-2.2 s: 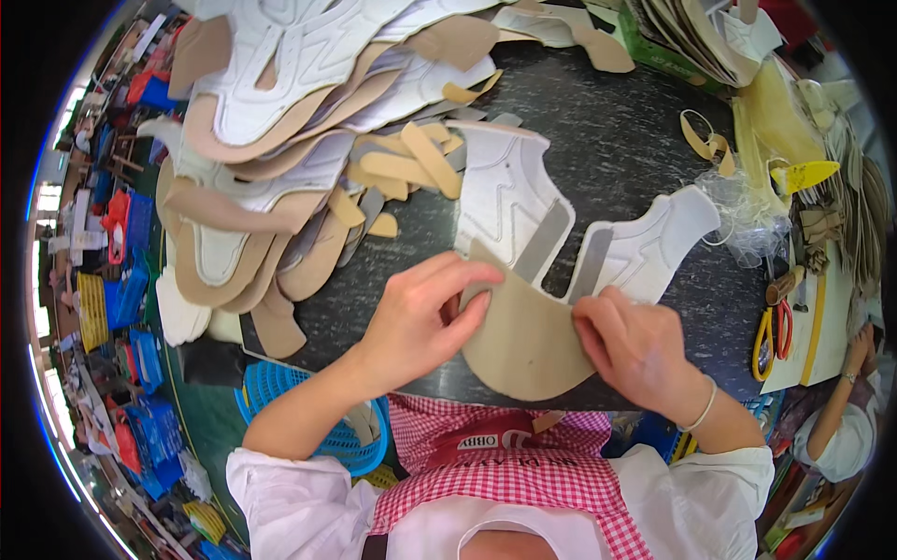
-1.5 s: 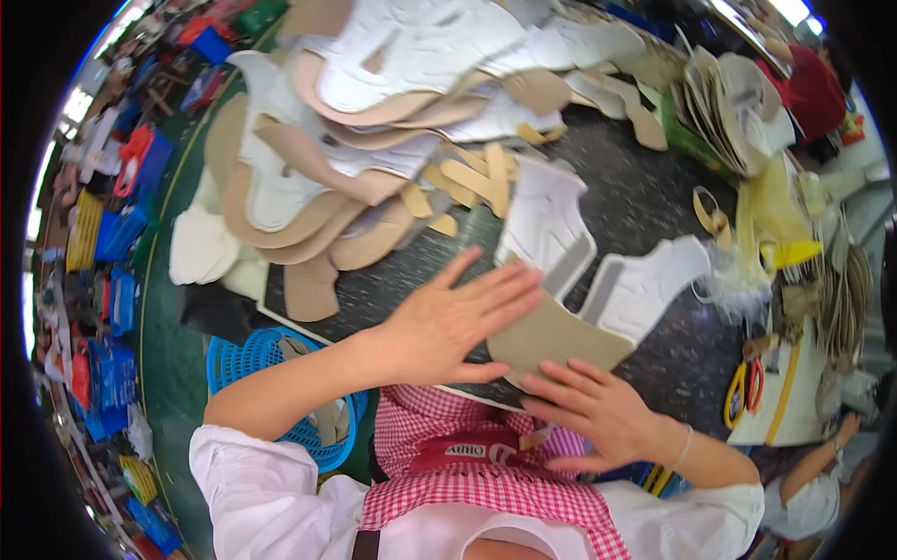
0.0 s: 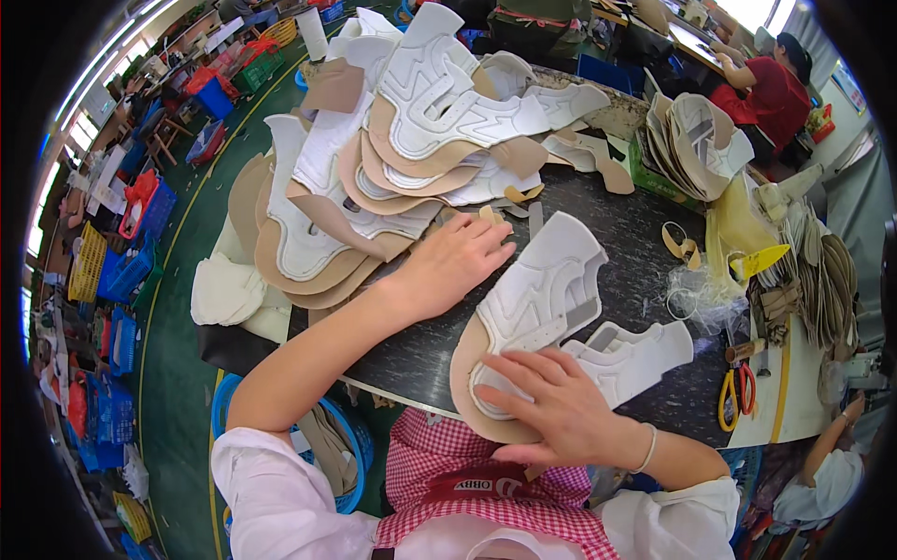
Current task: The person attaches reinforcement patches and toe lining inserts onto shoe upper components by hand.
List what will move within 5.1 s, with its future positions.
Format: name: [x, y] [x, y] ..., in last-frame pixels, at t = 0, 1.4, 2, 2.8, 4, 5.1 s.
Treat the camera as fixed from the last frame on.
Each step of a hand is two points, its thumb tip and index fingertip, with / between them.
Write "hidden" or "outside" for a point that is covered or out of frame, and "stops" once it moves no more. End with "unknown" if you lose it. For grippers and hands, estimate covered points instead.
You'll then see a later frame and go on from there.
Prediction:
white shoe upper with tan toe edge: [540, 308] [562, 293] stops
grey reinforcement strip: hidden [544, 422] [559, 330] hidden [563, 315] [563, 315]
grey reinforcement strip: hidden hidden hidden [538, 309] [584, 358] [595, 324]
left hand: [487, 261]/[498, 250] [555, 439]/[546, 401] [539, 338]/[545, 322] [517, 323]/[522, 301] [551, 396]/[550, 374] [430, 356]/[425, 354]
right hand: [497, 444]/[487, 382] [564, 433]/[577, 398] [578, 323]/[584, 306] [555, 317]/[562, 303] [597, 363]/[609, 364] [634, 387]/[615, 371]

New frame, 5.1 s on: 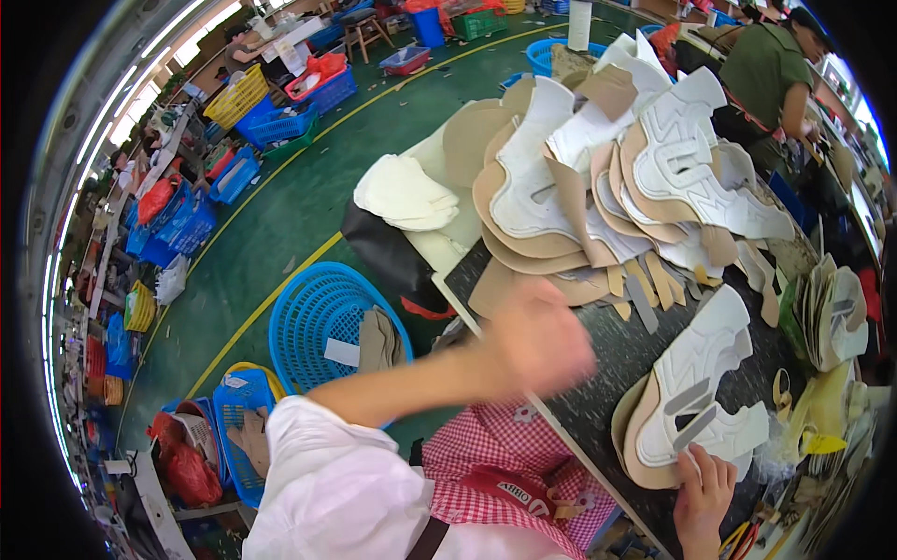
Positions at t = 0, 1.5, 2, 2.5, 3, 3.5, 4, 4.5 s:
white shoe upper with tan toe edge: [687, 389] [687, 389] [687, 389] [687, 389] [687, 389] [687, 389] [687, 389] [687, 412]
white toe lining: hidden [444, 249] [641, 363] [615, 341] [583, 486] [662, 451] [652, 448] [646, 421]
left hand: [570, 362]/[569, 357] [437, 248]/[441, 200] [621, 352]/[652, 331] [595, 256]/[599, 249] [575, 481]/[607, 405] [635, 424]/[671, 398] [622, 424]/[661, 406] [595, 487]/[621, 483]
right hand: [686, 484]/[684, 462] [449, 235]/[452, 230] [636, 350]/[643, 358] [612, 491]/[621, 486] [605, 523]/[597, 508] [684, 457]/[692, 442] [638, 485]/[656, 465] [665, 448]/[655, 452]

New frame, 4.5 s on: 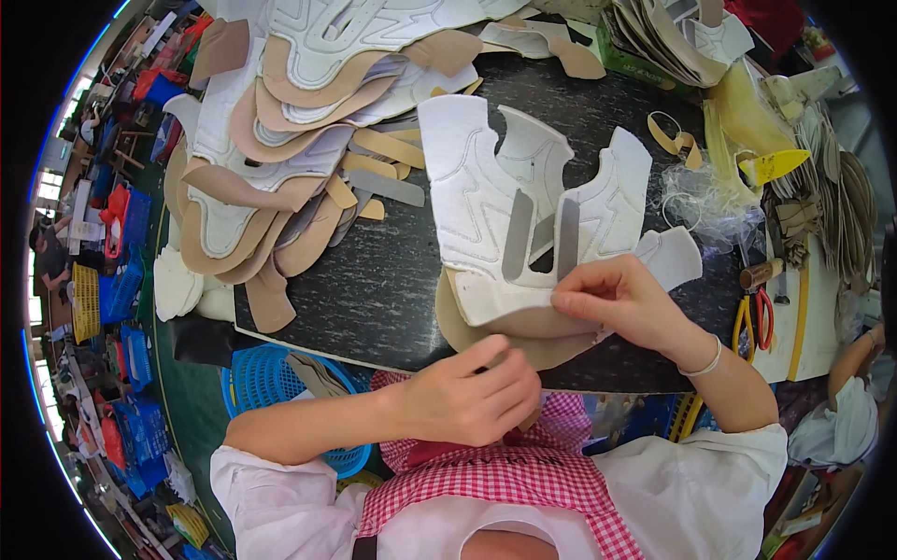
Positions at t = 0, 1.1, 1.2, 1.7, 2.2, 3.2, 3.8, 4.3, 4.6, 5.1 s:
white shoe upper with tan toe edge: [533, 266] [527, 281] [528, 281] [524, 278] [504, 248] stops
white toe lining: [505, 300] [531, 341] [530, 345] [538, 335] [495, 332] [495, 332] hidden hidden hidden hidden
tan toe reinforcement piece: hidden hidden hidden hidden hidden [328, 395] [536, 340] [539, 335] [507, 337] [515, 334]
left hand: [510, 397]/[533, 377] [453, 386]/[493, 353] [455, 392]/[496, 360] [480, 402]/[522, 363] [338, 264]/[331, 258] [302, 445]/[287, 421] [479, 332]/[443, 346] [484, 331]/[450, 346] [476, 290]/[448, 300] [460, 341]/[473, 313]
right hand: [562, 306]/[558, 312] [567, 392]/[554, 369] [567, 390]/[558, 367] [560, 391]/[554, 379] [549, 374]/[527, 346] [487, 423]/[480, 350] [582, 324]/[584, 288] [612, 322]/[612, 302] [546, 362]/[529, 341] [562, 379]/[517, 355]

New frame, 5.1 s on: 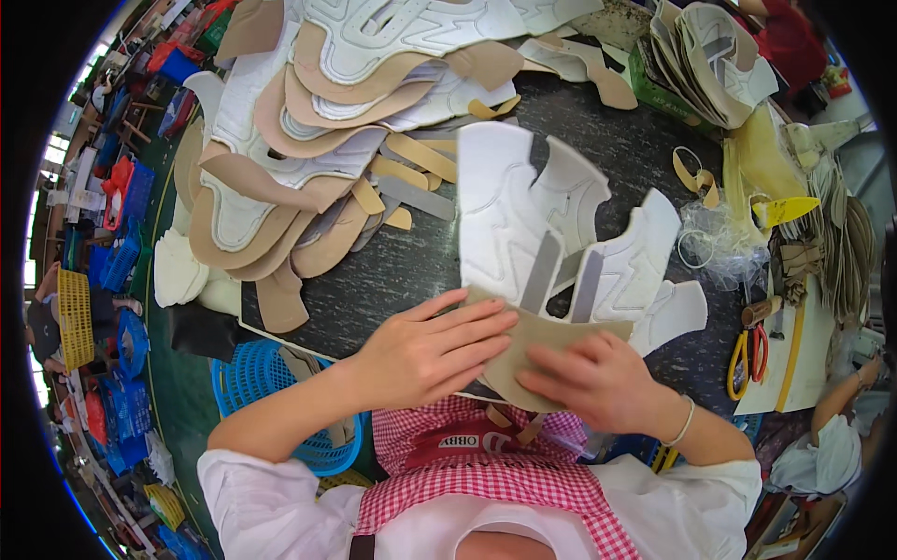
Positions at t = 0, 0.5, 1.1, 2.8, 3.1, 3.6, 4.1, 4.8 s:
white shoe upper with tan toe edge: [526, 266] [543, 268] [567, 253] hidden hidden hidden hidden hidden
tan toe reinforcement piece: [533, 353] [560, 351] [469, 319] stops
white shoe upper with tan toe edge: [376, 24] [376, 24] [376, 24] [557, 275] stops
grey reinforcement strip: hidden hidden hidden [444, 201] [535, 329] [576, 380] [587, 365] [595, 300]
tan strip backing paper: hidden hidden hidden hidden hidden [577, 389] [599, 399] [623, 411]
left hand: [474, 355]/[490, 329] [475, 367]/[518, 349] [381, 166]/[411, 116] [429, 219]/[442, 196] [505, 359]/[527, 320] [555, 401]/[578, 358] [580, 386]/[591, 336] [563, 344]/[565, 333]
right hand: [566, 396]/[527, 372] [572, 399]/[570, 382] [511, 416]/[491, 354] [521, 389]/[508, 340] [545, 333]/[532, 332] [601, 374]/[594, 406] [605, 407]/[602, 392] [606, 290]/[632, 291]

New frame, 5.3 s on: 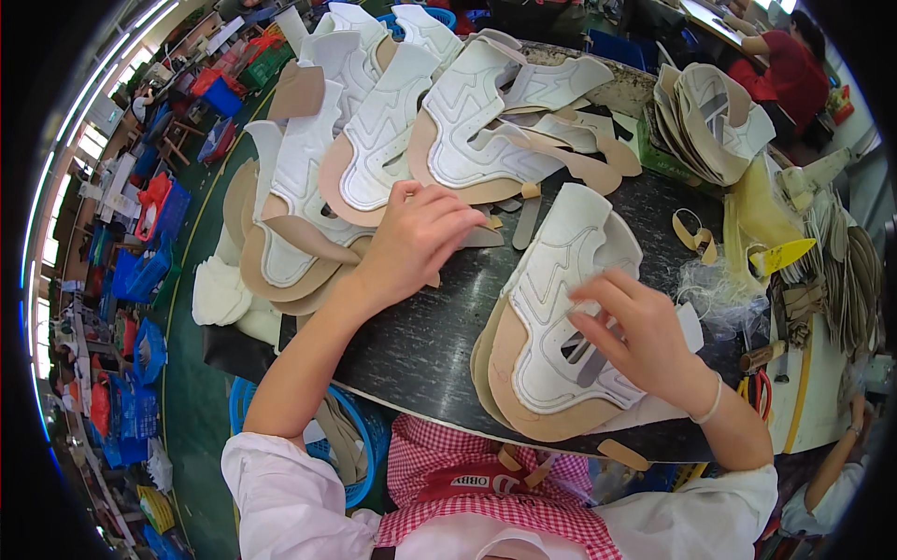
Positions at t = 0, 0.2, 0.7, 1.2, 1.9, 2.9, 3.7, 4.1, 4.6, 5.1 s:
grey reinforcement strip: [481, 238] [515, 252] [516, 329] [578, 342] hidden hidden hidden hidden hidden [571, 314]
white toe lining: hidden hidden hidden hidden hidden [162, 341] [174, 365] [152, 396] [131, 418] [490, 431]
left hand: [460, 235]/[477, 218] [488, 254]/[508, 235] [533, 338]/[515, 331] [549, 352]/[540, 333] [533, 329]/[518, 324] [212, 337]/[210, 323] [195, 337]/[196, 323] [182, 363]/[180, 355] [160, 419]/[154, 410] [453, 413]/[465, 344]
right hand: [573, 321]/[589, 315] [528, 273]/[537, 261] [555, 368]/[555, 365] [601, 342]/[619, 318] [556, 391]/[553, 341] [216, 336]/[215, 323] [219, 310]/[219, 305] [189, 356]/[203, 342] [217, 326]/[216, 304] [556, 443]/[563, 394]

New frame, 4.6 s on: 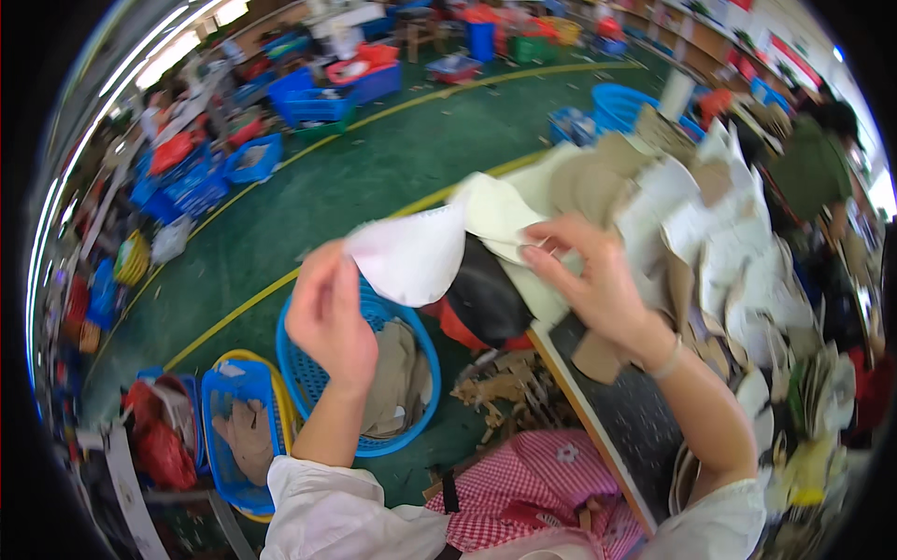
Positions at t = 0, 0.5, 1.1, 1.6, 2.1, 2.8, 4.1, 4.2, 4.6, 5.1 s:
white shoe upper with tan toe edge: [754, 406] [754, 406] [754, 406] [749, 454] [737, 453] stops
white toe lining: [411, 255] [686, 492] [689, 480] [686, 467] [676, 485] [681, 477] [769, 483] [769, 483] hidden hidden
tan toe reinforcement piece: hidden hidden hidden hidden hidden hidden [711, 293] [716, 439] [688, 485] [677, 479]
left hand: [345, 264]/[346, 247] [688, 469]/[720, 431] [682, 454]/[710, 431] [697, 432]/[724, 421] [630, 486]/[666, 488] [654, 489]/[666, 476] [671, 295]/[666, 301] [674, 447]/[676, 439] [687, 461]/[713, 422] [682, 446]/[712, 414]
right hand: [531, 259]/[528, 234] [697, 517]/[722, 488] [684, 500]/[688, 492] [680, 504]/[689, 493] [646, 531]/[663, 511] [632, 523]/[658, 486] [692, 481]/[742, 426] [701, 476]/[739, 431] [691, 516]/[702, 494] [681, 508]/[689, 501]

